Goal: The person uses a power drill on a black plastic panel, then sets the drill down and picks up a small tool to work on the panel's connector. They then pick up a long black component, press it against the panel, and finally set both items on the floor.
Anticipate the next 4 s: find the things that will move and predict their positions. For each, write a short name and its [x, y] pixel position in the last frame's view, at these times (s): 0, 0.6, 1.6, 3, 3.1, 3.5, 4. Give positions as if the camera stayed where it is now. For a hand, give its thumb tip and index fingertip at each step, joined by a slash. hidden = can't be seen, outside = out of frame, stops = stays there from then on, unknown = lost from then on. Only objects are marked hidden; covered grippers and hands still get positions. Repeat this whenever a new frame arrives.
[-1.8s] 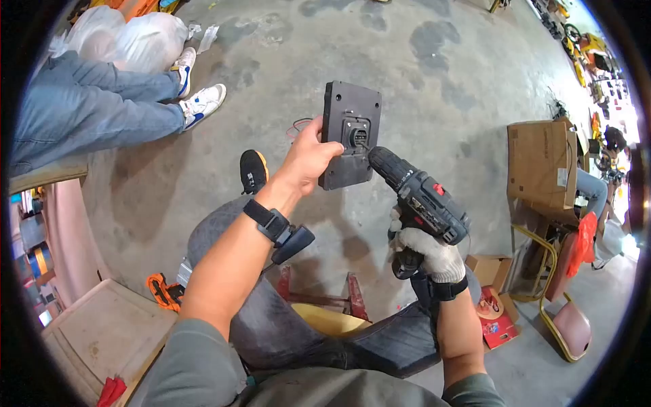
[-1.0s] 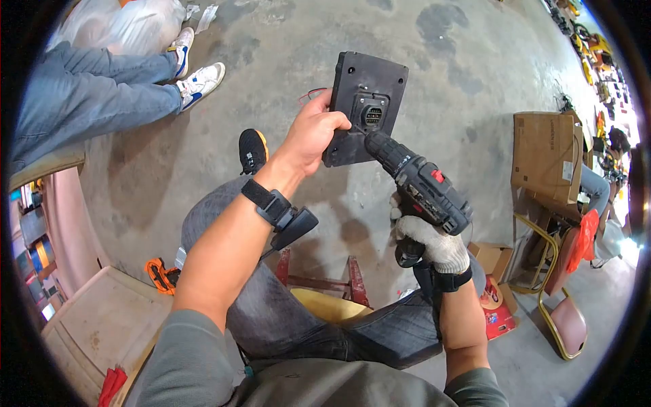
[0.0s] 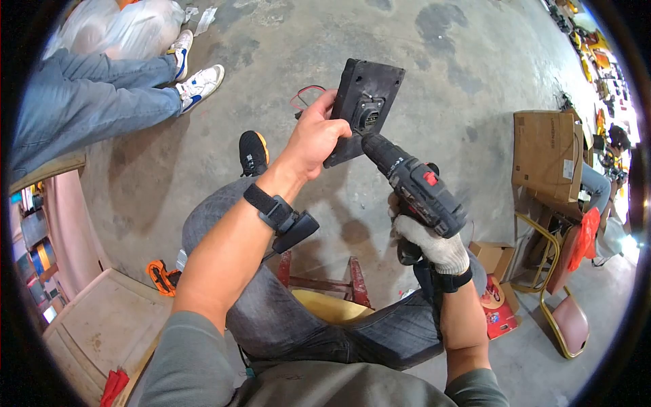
black plastic panel with connector and wires: [364, 111] [364, 112] [339, 110] [392, 98] [402, 99] [376, 108] [356, 95]
black cordless power drill: [417, 191] [413, 194] [442, 183] [466, 140] [468, 134] [463, 159] [419, 183]
left hand: [346, 129]/[357, 99] [345, 132]/[357, 103] [333, 123]/[332, 93] [398, 110]/[410, 109] [409, 108]/[419, 107] [356, 121]/[349, 83] [343, 101]/[348, 83]
right hand: [399, 222]/[399, 197] [394, 227]/[395, 200] [425, 213]/[417, 183] [467, 132]/[456, 123] [467, 131]/[453, 121] [439, 186]/[437, 155] [399, 220]/[396, 186]

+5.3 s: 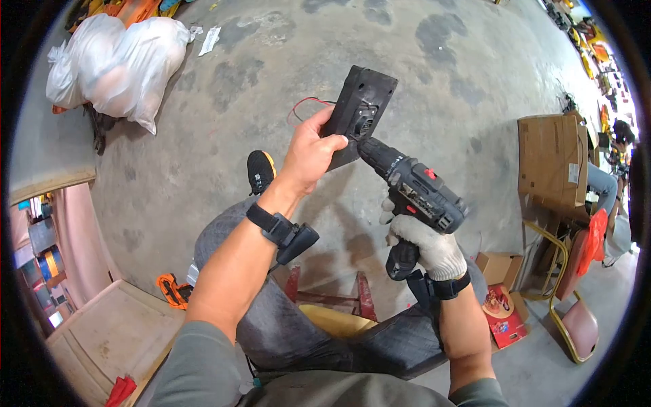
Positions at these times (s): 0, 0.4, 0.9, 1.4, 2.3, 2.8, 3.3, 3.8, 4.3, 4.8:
black plastic panel with connector and wires: [359, 116] [358, 117] [359, 120] [342, 120] [389, 125] [390, 123] [388, 132] stops
black cordless power drill: [417, 193] [414, 196] [412, 198] [453, 173] [460, 156] [450, 150] [456, 149] stops
left hand: [344, 142]/[356, 112] [343, 143]/[357, 112] [342, 144]/[354, 118] [327, 138]/[321, 98] [398, 147]/[407, 132] [399, 145]/[407, 133] [394, 146]/[402, 134] [398, 142]/[406, 133] [392, 141]/[405, 130] [391, 142]/[402, 132]
right hand: [396, 223]/[394, 199] [395, 227]/[396, 206] [396, 229]/[396, 204] [440, 191]/[428, 172] [456, 152]/[444, 142] [450, 149]/[437, 143] [452, 148]/[443, 144] [453, 147]/[440, 135] [451, 146]/[442, 138] [450, 147]/[442, 145]

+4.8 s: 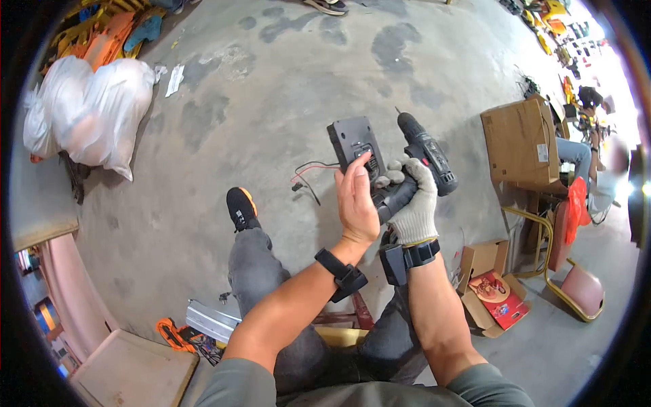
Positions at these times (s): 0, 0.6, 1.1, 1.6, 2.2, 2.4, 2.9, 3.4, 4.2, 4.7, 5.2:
black plastic panel with connector and wires: [358, 155] [363, 150] [362, 154] [360, 154] [356, 156] [339, 150] [322, 158] [321, 155] [358, 170] [356, 158] [360, 158]
black cordless power drill: [423, 159] [426, 160] [425, 161] [424, 162] [424, 165] [438, 167] [414, 189] [411, 189] [421, 157] [424, 153] [430, 153]
left hand: [359, 167]/[368, 154] [360, 160]/[368, 146] [360, 162]/[366, 147] [358, 162]/[363, 146] [361, 152]/[347, 132] [332, 162]/[307, 125] [315, 169]/[314, 151] [314, 169]/[314, 151] [350, 176]/[370, 170] [344, 167]/[361, 152] [346, 166]/[364, 152]
right hand: [414, 160]/[407, 159] [417, 159]/[410, 158] [416, 159]/[406, 154] [413, 161]/[407, 160] [414, 158]/[407, 158] [418, 175]/[415, 166] [405, 216]/[397, 185] [397, 215]/[395, 192] [411, 163]/[402, 154] [418, 155]/[406, 146] [421, 155]/[412, 150]

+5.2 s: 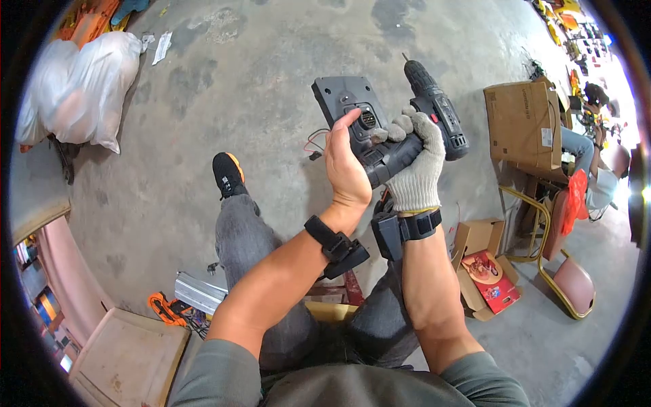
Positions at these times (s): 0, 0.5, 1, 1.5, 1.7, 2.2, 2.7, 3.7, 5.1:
black plastic panel with connector and wires: [353, 117] [351, 111] [346, 119] [342, 116] [351, 117] [360, 155] [354, 156] [350, 116] [305, 111]
black cordless power drill: [432, 115] [448, 115] [435, 113] [436, 110] [439, 109] [437, 113] [448, 115] [433, 118] [419, 163]
left hand: [336, 125]/[358, 111] [335, 109]/[363, 104] [327, 112]/[357, 106] [325, 114]/[352, 107] [335, 116]/[361, 113] [347, 145]/[374, 152] [337, 138]/[368, 154] [346, 120]/[364, 119] [298, 128]/[295, 107]
right hand: [422, 117]/[412, 110] [434, 115]/[421, 100] [426, 121]/[412, 103] [420, 119]/[414, 106] [428, 125]/[419, 109] [410, 127]/[402, 106] [424, 114]/[417, 107] [405, 115]/[403, 115] [399, 192]/[398, 166]

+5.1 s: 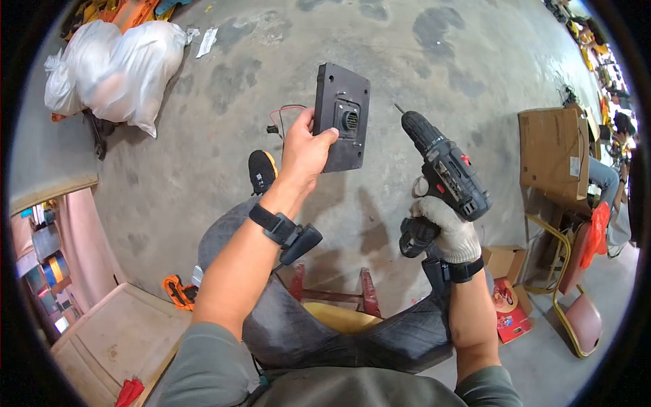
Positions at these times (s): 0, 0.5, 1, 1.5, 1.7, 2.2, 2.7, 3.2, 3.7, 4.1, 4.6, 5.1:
black plastic panel with connector and wires: [343, 118] [358, 148] [389, 150] [371, 138] [355, 129] [345, 133] [382, 143] [379, 127] [336, 160] [358, 170] [356, 175] [356, 175]
black cordless power drill: [446, 177] [434, 175] [434, 173] [436, 172] [434, 180] [433, 173] [458, 137] [457, 132] [504, 175] [490, 182] [487, 178] [492, 254]
left hand: [335, 133]/[334, 113] [357, 159]/[367, 148] [429, 183]/[417, 167] [379, 152]/[382, 131] [340, 137]/[336, 97] [337, 148]/[353, 129] [369, 129]/[396, 133] [362, 113]/[383, 112] [327, 167]/[319, 132] [350, 171]/[350, 162] [338, 182]/[327, 175] [417, 316]/[415, 291]
right hand: [424, 203]/[426, 179] [416, 200]/[412, 174] [413, 203]/[411, 183] [415, 198]/[414, 170] [412, 207]/[412, 177] [419, 202]/[413, 167] [447, 142]/[436, 126] [448, 127]/[436, 116] [497, 169]/[487, 157] [488, 187]/[475, 178] [486, 186]/[468, 175] [468, 267]/[467, 239]

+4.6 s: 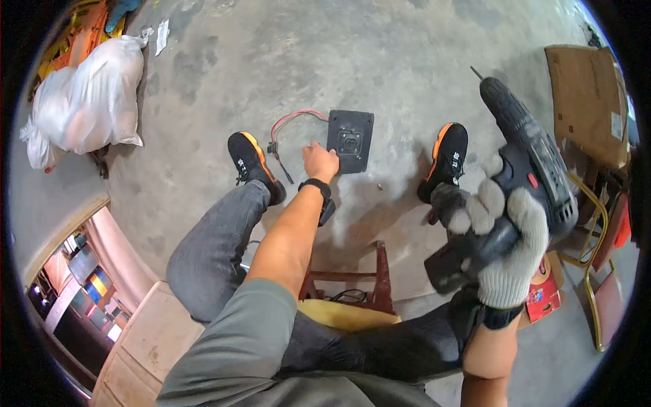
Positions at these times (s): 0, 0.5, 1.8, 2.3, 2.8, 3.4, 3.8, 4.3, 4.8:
black cordless power drill: [525, 173] [502, 337] outside outside outside outside outside outside outside
left hand: [333, 152]/[319, 146] [390, 374]/[401, 333] outside/[368, 388] outside/[368, 403] outside/[335, 400] outside outside outside outside
right hand: [524, 192]/[494, 162] [461, 349]/[470, 309] outside outside/[388, 405] outside/[390, 397] outside/[384, 397] outside/[379, 393] outside/[374, 391] outside/[363, 383]

